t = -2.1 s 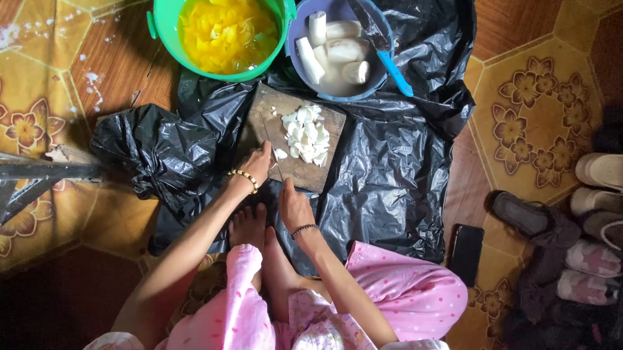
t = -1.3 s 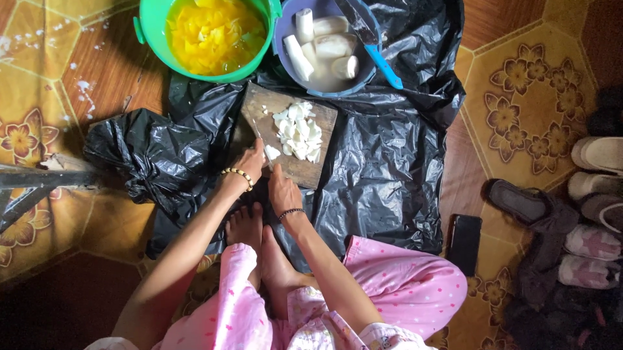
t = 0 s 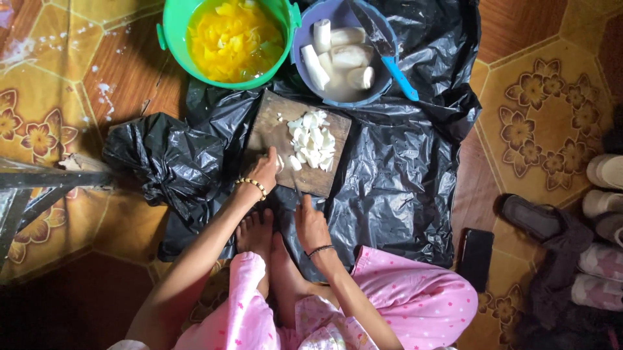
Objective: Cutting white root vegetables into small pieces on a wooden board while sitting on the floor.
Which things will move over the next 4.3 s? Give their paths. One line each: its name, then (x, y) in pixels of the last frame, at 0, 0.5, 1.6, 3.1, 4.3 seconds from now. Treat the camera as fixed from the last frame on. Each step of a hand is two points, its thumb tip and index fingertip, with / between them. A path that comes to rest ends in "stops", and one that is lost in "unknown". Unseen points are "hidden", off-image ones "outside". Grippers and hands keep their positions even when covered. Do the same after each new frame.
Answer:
kitchen knife with red and black handle: (296, 185) (302, 183) (285, 165) (275, 157) (298, 186)
right hand: (298, 209)/(302, 209) (305, 214)/(310, 215) (298, 205)/(300, 200) (284, 190)/(287, 182) (306, 209)/(309, 207)

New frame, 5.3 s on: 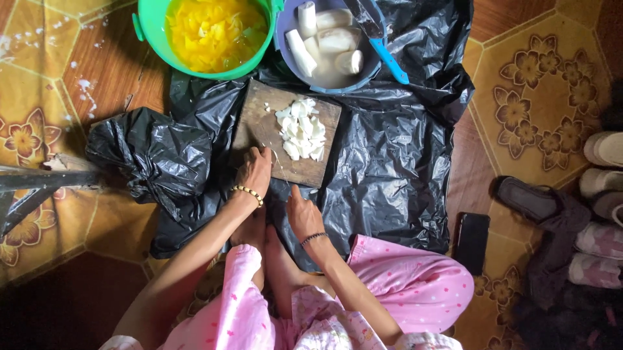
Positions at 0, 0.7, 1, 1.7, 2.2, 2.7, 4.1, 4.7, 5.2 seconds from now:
kitchen knife with red and black handle: (282, 170) (279, 163) (277, 158) (277, 160) (276, 154) (275, 160) (277, 163) (276, 161) (276, 151)
right hand: (291, 200)/(294, 194) (293, 198)/(295, 194) (288, 190)/(291, 184) (290, 197)/(292, 192) (286, 186)/(289, 183) (287, 195)/(291, 189) (288, 194)/(291, 193) (288, 198)/(290, 196) (283, 182)/(287, 176)

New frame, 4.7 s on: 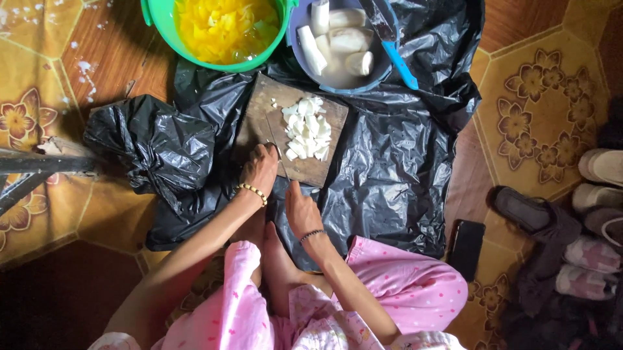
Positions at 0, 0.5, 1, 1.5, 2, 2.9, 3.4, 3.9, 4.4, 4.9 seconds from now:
kitchen knife with red and black handle: (279, 156) (278, 146) (281, 155) (281, 156) (276, 145) (280, 156) (276, 148) (276, 151) (277, 149) (295, 152)
right hand: (290, 193)/(292, 191) (284, 177)/(288, 172) (290, 191)/(293, 191) (285, 187)/(288, 184) (282, 177)/(285, 172) (287, 195)/(290, 194) (281, 179)/(284, 179) (279, 188)/(282, 185) (294, 185)/(299, 184) (301, 181)/(309, 182)

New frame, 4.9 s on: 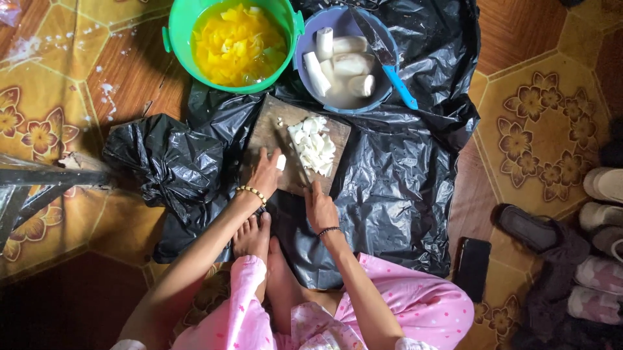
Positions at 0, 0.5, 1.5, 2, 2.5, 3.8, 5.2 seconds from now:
kitchen knife with red and black handle: (300, 163) (291, 173) (287, 168) (284, 164) (288, 179) (286, 173) (361, 221)
peeled white root piece: (280, 162) (280, 163) (280, 162) (278, 161) (279, 162) (279, 161) (340, 78)
left hand: (281, 171)/(278, 152) (277, 170)/(273, 157) (279, 166)/(275, 157) (280, 164)/(273, 155) (279, 169)/(274, 157) (278, 168)/(272, 156) (340, 88)/(344, 66)
right hand: (305, 191)/(313, 192) (301, 206)/(306, 206) (295, 203)/(298, 202) (291, 198)/(295, 194) (294, 210)/(297, 211) (292, 200)/(296, 195) (354, 252)/(354, 254)

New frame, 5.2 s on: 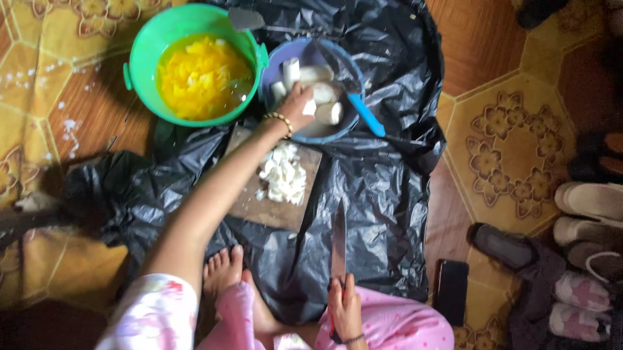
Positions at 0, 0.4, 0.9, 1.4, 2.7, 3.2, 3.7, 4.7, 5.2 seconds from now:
kitchen knife with red and black handle: (339, 251) (343, 247) (341, 250) (341, 250) (334, 250) (335, 253) (336, 258) (319, 247) (267, 228)
peeled white root piece: (309, 107) (315, 120) (313, 110) (316, 77) (326, 48) (374, 19) (424, 37) (252, 193) (253, 203)
left hand: (309, 116)/(311, 95) (305, 128)/(314, 110) (310, 122)/(314, 98) (328, 80)/(313, 63) (309, 53)/(326, 23) (314, 99)/(334, 64) (419, 41)/(422, 11) (247, 207)/(239, 193) (252, 214)/(245, 188)
right hand: (334, 284)/(334, 286) (339, 281)/(339, 282) (338, 284)/(338, 285) (337, 284)/(339, 289) (330, 285)/(333, 284) (330, 288)/(333, 288) (330, 293)/(335, 297) (319, 282)/(321, 282) (278, 262)/(282, 259)

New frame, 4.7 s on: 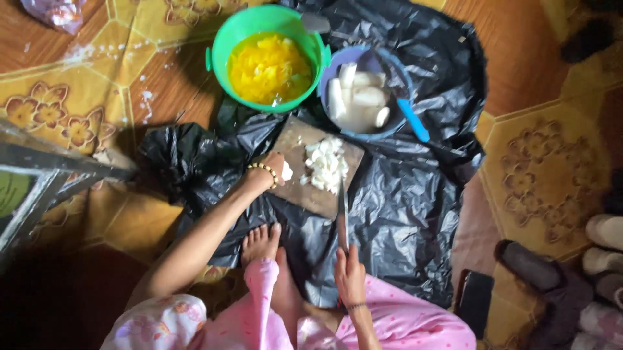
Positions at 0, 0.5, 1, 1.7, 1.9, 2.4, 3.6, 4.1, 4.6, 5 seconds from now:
kitchen knife with red and black handle: (343, 224) (298, 200) (299, 196) (295, 189) (295, 182) (290, 165) (289, 161) (295, 174) (292, 174) (288, 165)
left hand: (279, 183)/(274, 170) (282, 190)/(279, 166) (286, 175)/(279, 169) stops
right hand: (340, 254)/(341, 255) (303, 232)/(308, 230) (303, 226)/(306, 226) (286, 227)/(297, 215) (295, 210)/(298, 209) (294, 198)/(296, 196) (291, 189)/(294, 188) (297, 202)/(300, 204) (294, 202)/(297, 204) (292, 195)/(295, 195)

